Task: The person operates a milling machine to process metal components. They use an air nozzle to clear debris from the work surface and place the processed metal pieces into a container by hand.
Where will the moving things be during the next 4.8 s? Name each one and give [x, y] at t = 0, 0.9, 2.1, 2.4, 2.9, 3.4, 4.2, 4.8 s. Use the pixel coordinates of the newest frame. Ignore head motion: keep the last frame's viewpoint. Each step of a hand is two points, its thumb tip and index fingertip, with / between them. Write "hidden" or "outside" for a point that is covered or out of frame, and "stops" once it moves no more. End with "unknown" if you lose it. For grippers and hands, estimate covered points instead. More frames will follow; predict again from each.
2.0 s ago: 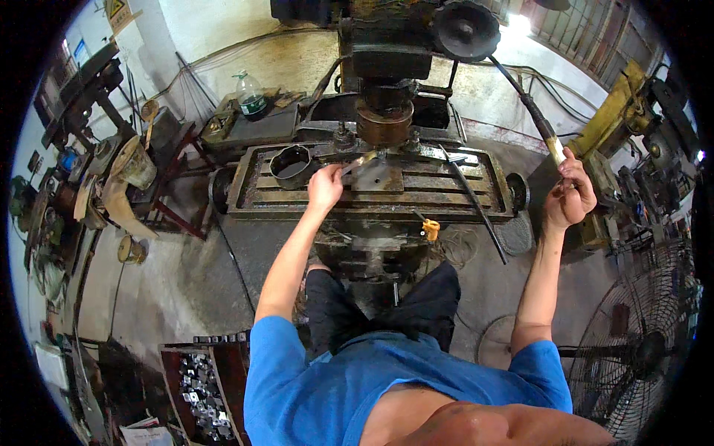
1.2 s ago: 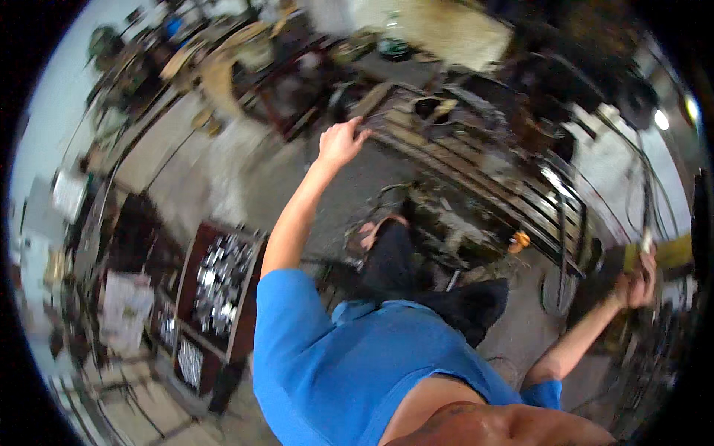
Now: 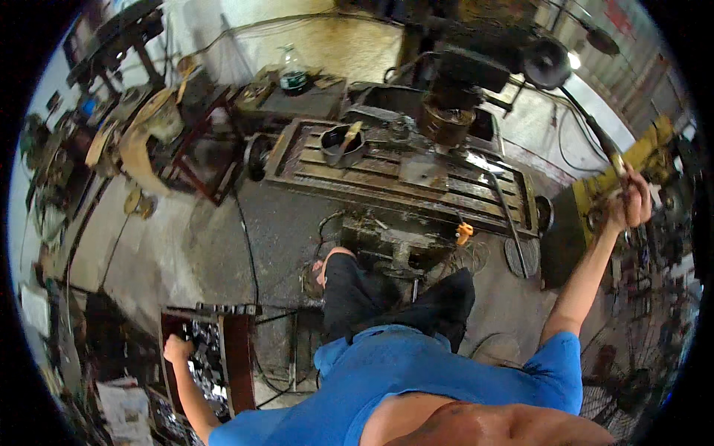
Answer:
orange air blow gun: [464, 231] [464, 231] [456, 181] [467, 190] [456, 185] [474, 203] [465, 232] [465, 232]
long feed lever with taped handle: [602, 138] [629, 100] [629, 100] [629, 100] [629, 100] [629, 100] [629, 100] [625, 95]
small square metal block: hidden hidden [232, 246] [298, 211] [349, 201] [401, 162] [424, 155] [420, 149]
left hand: [186, 344]/[177, 342] [164, 309]/[168, 310] [228, 245]/[229, 239] [294, 216]/[296, 205] [354, 208]/[349, 196] [411, 170]/[403, 170] [422, 162]/[422, 157] [421, 156]/[412, 149]
right hand: [635, 186]/[633, 173] [489, 249]/[486, 240] [461, 201]/[466, 200] [474, 214]/[479, 215] [463, 207]/[465, 213] [485, 232]/[483, 223] [480, 251]/[478, 242] [676, 139]/[667, 107]

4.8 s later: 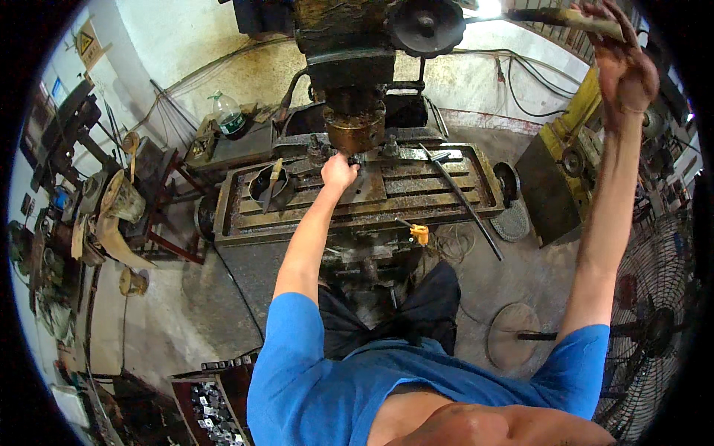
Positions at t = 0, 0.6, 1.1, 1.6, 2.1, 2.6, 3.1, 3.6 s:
small oil brush: [272, 183] [272, 183] [272, 183] [271, 180] [340, 165] [341, 174] [273, 181] [273, 182]
long feed lever with taped handle: [543, 16] [536, 86] [526, 98] [529, 100] [531, 101] [523, 111] [515, 116] [530, 112]
left hand: [356, 168]/[345, 163] [358, 167]/[344, 168] [348, 166]/[336, 156] [271, 200]/[264, 186] [336, 169]/[335, 163] [327, 183]/[327, 178] [276, 201]/[271, 185] [202, 276]/[190, 263]
right hand: [632, 49]/[607, 12] [593, 146]/[584, 133] [572, 165]/[569, 153] [568, 165]/[566, 149] [570, 167]/[567, 150] [558, 182]/[557, 167] [548, 189]/[545, 180] [564, 169]/[560, 160]

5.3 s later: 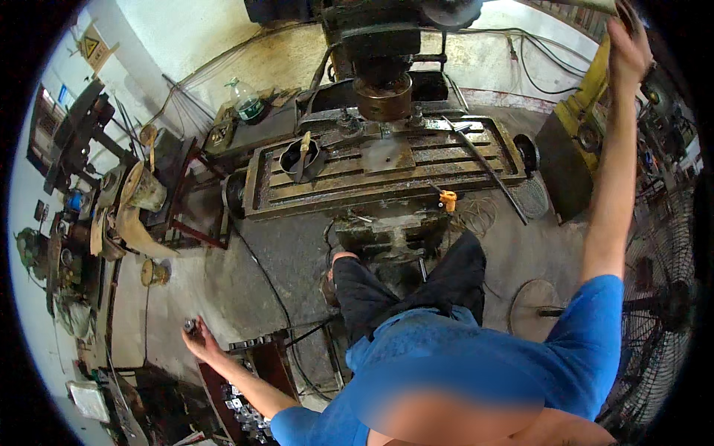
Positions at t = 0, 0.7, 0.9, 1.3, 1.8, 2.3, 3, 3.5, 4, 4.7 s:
orange air blow gun: [447, 200] [446, 199] [467, 177] [408, 151] [395, 233] [418, 213] [443, 195] stops
long feed lever with taped handle: [571, 2] hidden hidden hidden outside outside outside outside outside [539, 66]
small square metal block: [191, 327] [218, 281] [219, 292] [228, 281] [288, 225] [357, 186] [380, 155] [384, 136] [381, 133] [372, 134]
left hand: [181, 331]/[185, 325] [226, 279]/[223, 275] [228, 286]/[226, 285] [224, 279]/[225, 275] [291, 228]/[293, 219] [357, 173]/[360, 182] [378, 160]/[379, 148] [386, 143]/[381, 139] [386, 140]/[373, 136] [377, 139]/[364, 132]
right hand: [624, 38]/[625, 26] [441, 218]/[440, 211] [459, 203]/[450, 186] [422, 169]/[427, 167] [425, 245]/[429, 238] [445, 230]/[447, 224] [450, 206]/[448, 199] [491, 214]/[487, 200] unknown

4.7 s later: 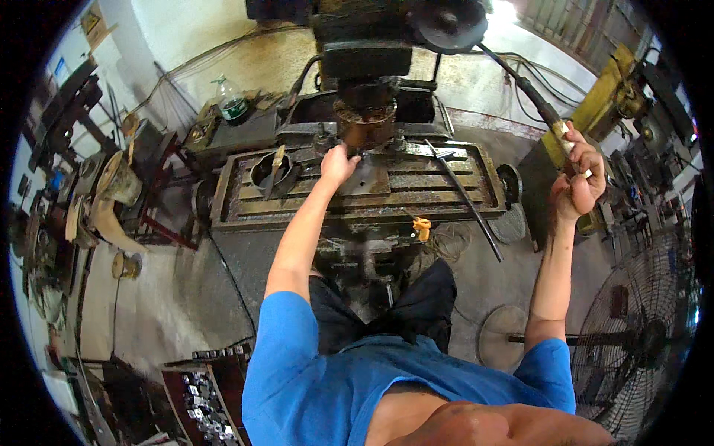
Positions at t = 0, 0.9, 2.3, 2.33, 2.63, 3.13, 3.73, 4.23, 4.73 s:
small oil brush: [274, 169] [342, 157] [329, 173] [330, 175] [356, 177] [363, 166] [362, 160] [301, 168] [276, 170]
long feed lever with taped handle: [543, 106] [542, 106] [504, 111] [506, 111] [534, 122] [545, 102] [568, 70] [568, 54] [568, 40]
left hand: [357, 158]/[344, 149] [332, 163]/[332, 159] [313, 183]/[314, 177] [312, 184]/[314, 177] [341, 190]/[341, 181] [351, 178]/[352, 168] [350, 173]/[349, 162] [288, 191]/[286, 178] [270, 190]/[259, 177]
right hand: [579, 173]/[581, 172] [578, 167]/[580, 167] [539, 183]/[539, 188] [539, 180]/[538, 184] [566, 185]/[561, 187] [585, 163]/[587, 163] [632, 94]/[617, 82] [523, 228]/[521, 210] [416, 241]/[419, 237]

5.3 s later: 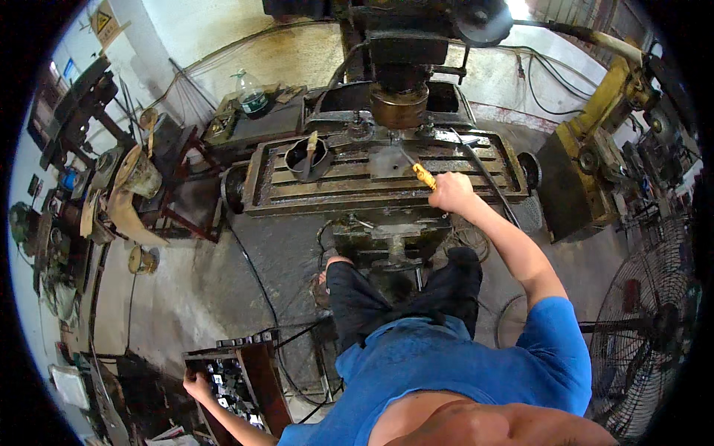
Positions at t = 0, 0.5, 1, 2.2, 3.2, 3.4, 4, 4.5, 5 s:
orange air blow gun: [423, 174] [423, 158] [457, 188] [357, 277] [479, 172] [449, 192] [448, 208] stops
small square metal block: hidden hidden [213, 372] [242, 273] [376, 163] [374, 161] [376, 161] [392, 148] [389, 142]
left hand: [196, 372]/[187, 366] [204, 374]/[199, 371] [220, 374]/[210, 368] [227, 281]/[233, 281] [379, 168]/[375, 162] [375, 166]/[372, 159] [377, 165]/[375, 156] [392, 150]/[391, 145] [389, 147]/[384, 137]
right hand: [437, 197]/[444, 191] [428, 174]/[436, 168] [469, 212]/[473, 206] [388, 294]/[379, 276] [478, 196]/[467, 183] [456, 210]/[450, 206] [454, 214]/[446, 212] [481, 244]/[475, 246] [620, 108]/[610, 78]

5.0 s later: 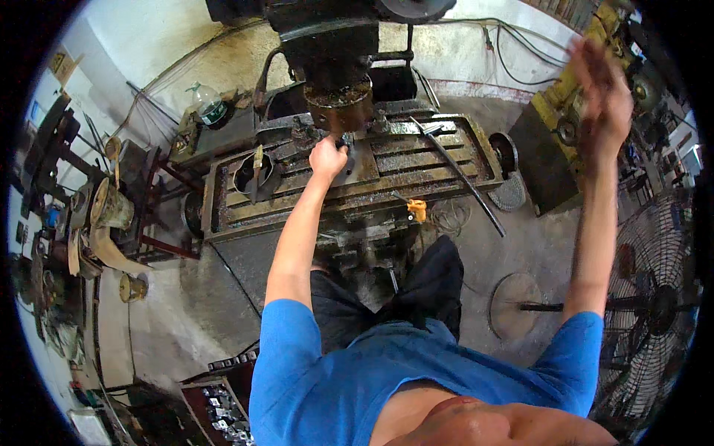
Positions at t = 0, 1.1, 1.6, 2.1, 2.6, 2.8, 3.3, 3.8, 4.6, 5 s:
small oil brush: [257, 171] [257, 171] [257, 171] [256, 172] [320, 153] [326, 146] [336, 152] [339, 158] [335, 155] [335, 152]
long feed lever with taped handle: hidden [535, 66] [528, 70] [529, 62] [527, 71] [528, 72] [521, 81] [511, 86] [529, 80] [546, 65]
left hand: [343, 148]/[337, 138] [348, 147]/[333, 147] [348, 148]/[335, 148] [262, 186]/[243, 173] [309, 164]/[308, 159] [322, 152]/[321, 149] [325, 165]/[327, 162] [326, 173]/[328, 166] [322, 170]/[322, 165] [324, 165]/[322, 159]
right hand: [608, 85]/[592, 48] [589, 140]/[587, 134] [577, 140]/[578, 141] [575, 139]/[580, 132] [570, 145]/[573, 139] [571, 145]/[573, 139] [559, 158]/[562, 152] [545, 159]/[547, 159] [560, 152]/[563, 148] [581, 125]/[582, 121]

